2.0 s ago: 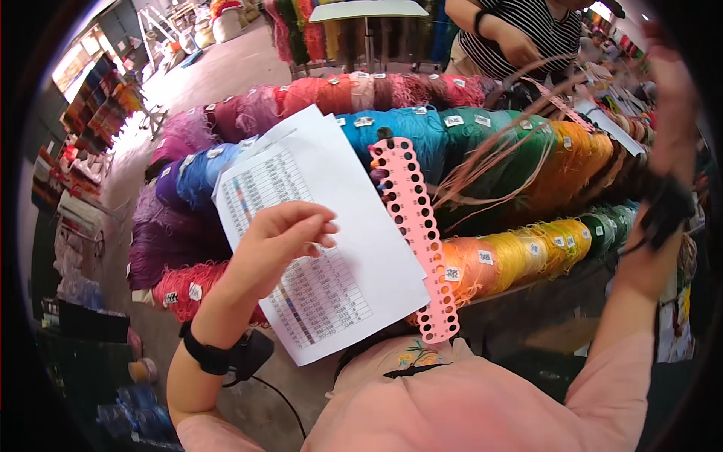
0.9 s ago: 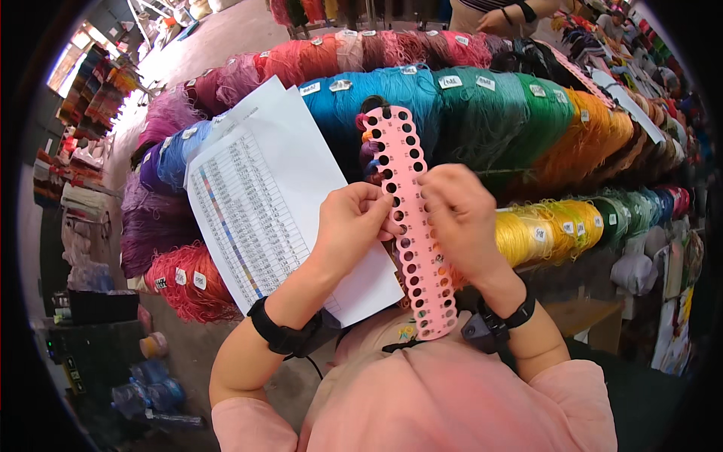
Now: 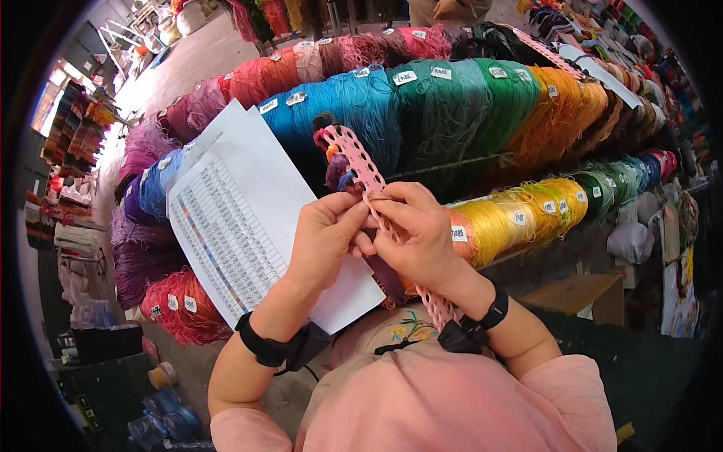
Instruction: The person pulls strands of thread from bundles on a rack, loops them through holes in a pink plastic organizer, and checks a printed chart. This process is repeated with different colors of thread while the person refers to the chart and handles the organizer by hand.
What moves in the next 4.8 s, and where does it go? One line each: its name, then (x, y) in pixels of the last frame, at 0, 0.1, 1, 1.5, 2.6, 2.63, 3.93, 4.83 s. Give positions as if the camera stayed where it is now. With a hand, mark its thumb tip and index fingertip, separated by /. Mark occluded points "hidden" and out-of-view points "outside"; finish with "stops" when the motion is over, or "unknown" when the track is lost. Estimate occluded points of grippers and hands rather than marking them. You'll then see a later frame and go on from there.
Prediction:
pink plastic thread organizer: (391, 229) (393, 227) (390, 230) (387, 239) (360, 244) (363, 244) (363, 228) (363, 229)
printed color chart sheets: (260, 220) (260, 220) (260, 220) (260, 220) (260, 220) (260, 220) (258, 255) (261, 257)
tan thread strands: (368, 201) (368, 199) (340, 213) (329, 226) (262, 295) (265, 290) (298, 283) (303, 286)
left hand: (365, 204)/(376, 208) (366, 203)/(376, 208) (319, 215)/(328, 216) (292, 237)/(311, 209) (141, 371)/(147, 363) (145, 370)/(148, 362) (191, 257)/(173, 238) (204, 266)/(178, 239)
right hand: (385, 228)/(377, 203) (384, 225)/(379, 201) (376, 232)/(370, 205) (374, 221)/(372, 208) (366, 242)/(361, 204) (368, 240)/(363, 200) (398, 248)/(389, 218) (400, 247)/(389, 220)

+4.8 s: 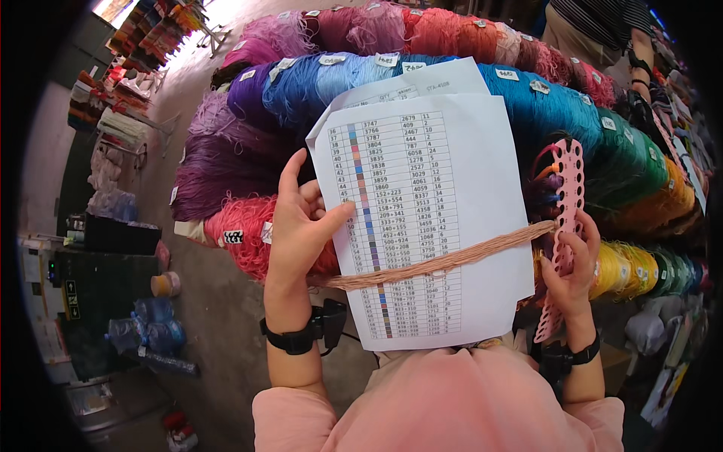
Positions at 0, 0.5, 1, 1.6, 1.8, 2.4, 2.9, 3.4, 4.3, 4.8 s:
pink plastic thread organizer: (566, 237) (567, 238) (568, 244) (694, 270) (701, 286) (670, 226) (690, 244) (697, 235) stops
printed color chart sheets: (424, 218) (429, 215) (454, 243) (676, 256) (654, 244) (656, 238) hidden hidden hidden hidden
tan thread strands: (441, 263) (443, 264) (440, 263) (643, 297) (674, 281) (638, 231) (673, 241) hidden hidden hidden
left hand: (348, 203)/(307, 155) (355, 205)/(311, 156) (335, 223)/(306, 178) (568, 206)/(546, 131) (606, 178)/(604, 150) (596, 206)/(582, 186) (668, 265)/(664, 259) (702, 280)/(700, 278) (701, 228)/(699, 233) (706, 239)/(704, 243)
right hand: (551, 260)/(563, 235) (550, 258)/(563, 235) (544, 256)/(556, 235) (657, 291)/(672, 277) (674, 290)/(686, 279) (650, 220)/(654, 201) (673, 235)/(675, 225) (692, 220)/(691, 219) (702, 247)/(702, 244) (703, 250)/(702, 249)

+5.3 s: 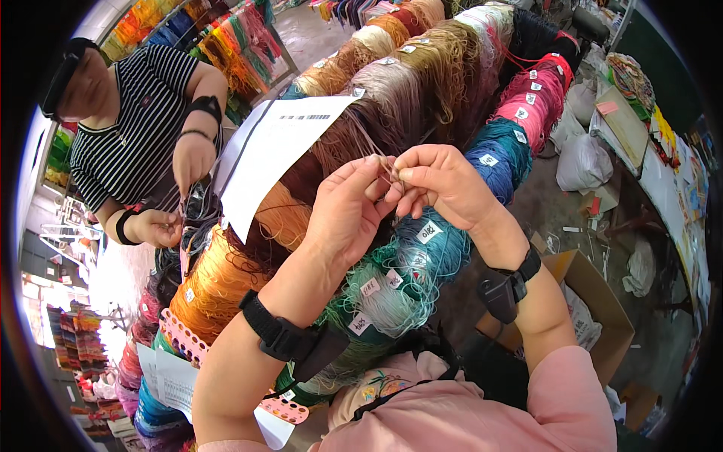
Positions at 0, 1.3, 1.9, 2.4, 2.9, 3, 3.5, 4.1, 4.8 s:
mauve-brown thread strands: (375, 150) (324, 167) (374, 168) (375, 166) (378, 165) (377, 166) (376, 168) (360, 171) (300, 200)
left hand: (373, 155)/(391, 159) (328, 195)/(338, 196) (367, 190)/(390, 196) (384, 180)/(404, 181) (389, 183)/(399, 190) (387, 183)/(396, 191) (387, 184)/(396, 197) (377, 187)/(392, 197) (287, 256)/(316, 264)
right hand: (406, 173)/(397, 178) (359, 147)/(362, 144) (413, 189)/(405, 194) (418, 196)/(414, 203) (420, 200)/(409, 205) (421, 199)/(410, 203) (419, 206)/(411, 209) (411, 238)/(407, 240) (385, 153)/(380, 149)

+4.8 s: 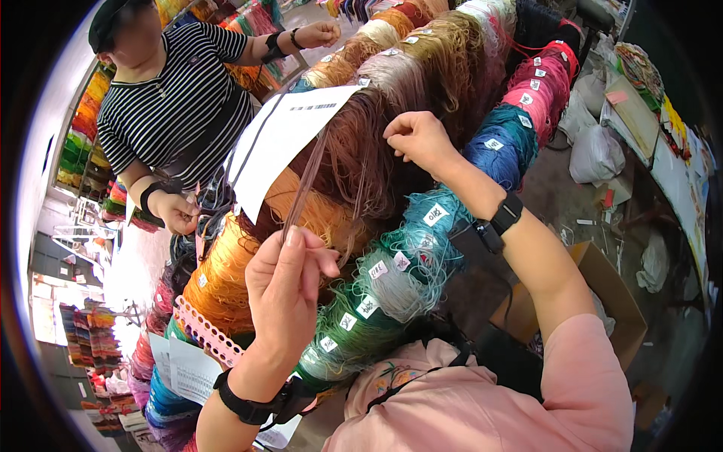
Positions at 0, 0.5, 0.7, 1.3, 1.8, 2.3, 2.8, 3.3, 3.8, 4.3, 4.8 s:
mauve-brown thread strands: (306, 181) (306, 183) (313, 191) (333, 185) (338, 191) (343, 193) (342, 192) (311, 183) (326, 195) (335, 198) (377, 172)
left hand: (293, 233)/(321, 242) (301, 228)/(312, 226) (316, 236)/(328, 215) (339, 231)/(357, 230) (353, 238)/(366, 234) (358, 240)/(372, 243) (354, 235)/(372, 242) (316, 234)/(326, 223) (343, 244)/(350, 229) (355, 243)/(368, 237) (394, 189)/(414, 195)
right hand: (392, 140)/(387, 137) (353, 193)/(346, 174) (384, 212)/(378, 212) (401, 201)/(399, 203) (380, 145)/(371, 146) (376, 163)/(369, 165) (406, 224)/(401, 226) (396, 156)/(393, 158) (394, 172)/(395, 175) (434, 160)/(430, 161) (433, 203)/(426, 209)

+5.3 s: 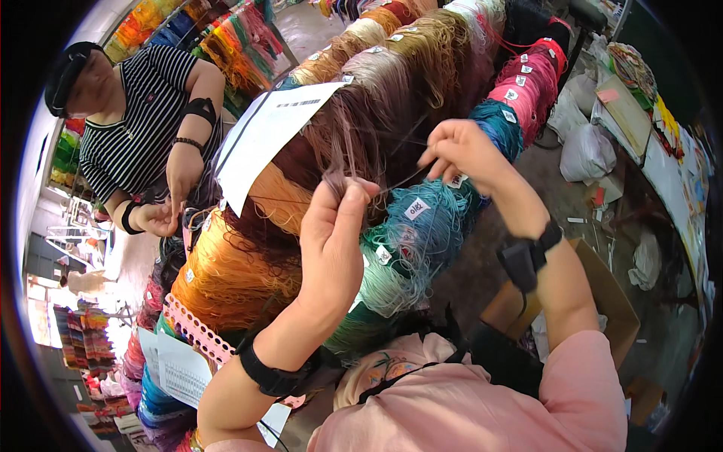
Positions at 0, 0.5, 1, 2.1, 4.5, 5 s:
mauve-brown thread strands: (341, 160) (379, 173) (239, 271) (257, 233) hidden hidden
left hand: (355, 182)/(367, 189) (425, 224)/(437, 242) (191, 365)/(226, 396) (131, 301)/(145, 357) unknown
right hand: (433, 148)/(428, 150) (329, 138)/(330, 80) (378, 117)/(356, 82) (380, 147)/(375, 139) (337, 90)/(338, 93) (341, 86)/(341, 86)

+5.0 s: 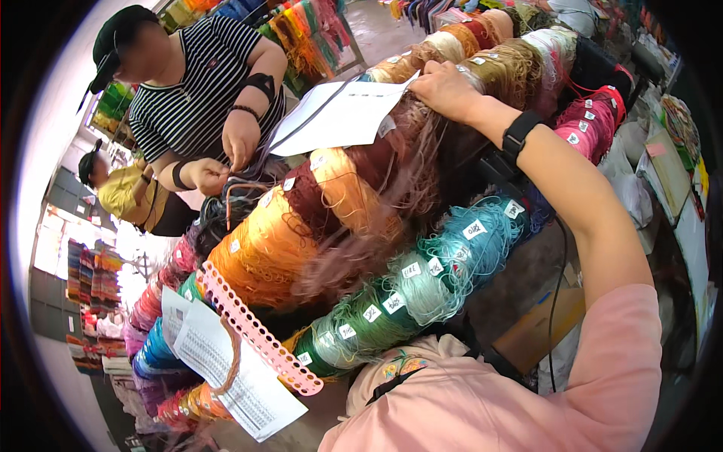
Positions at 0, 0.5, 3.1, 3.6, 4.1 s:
mauve-brown thread strands: hidden hidden (151, 427) (168, 336) (370, 312)
right hand: (421, 94)/(420, 94) (424, 208)/(416, 207) unknown

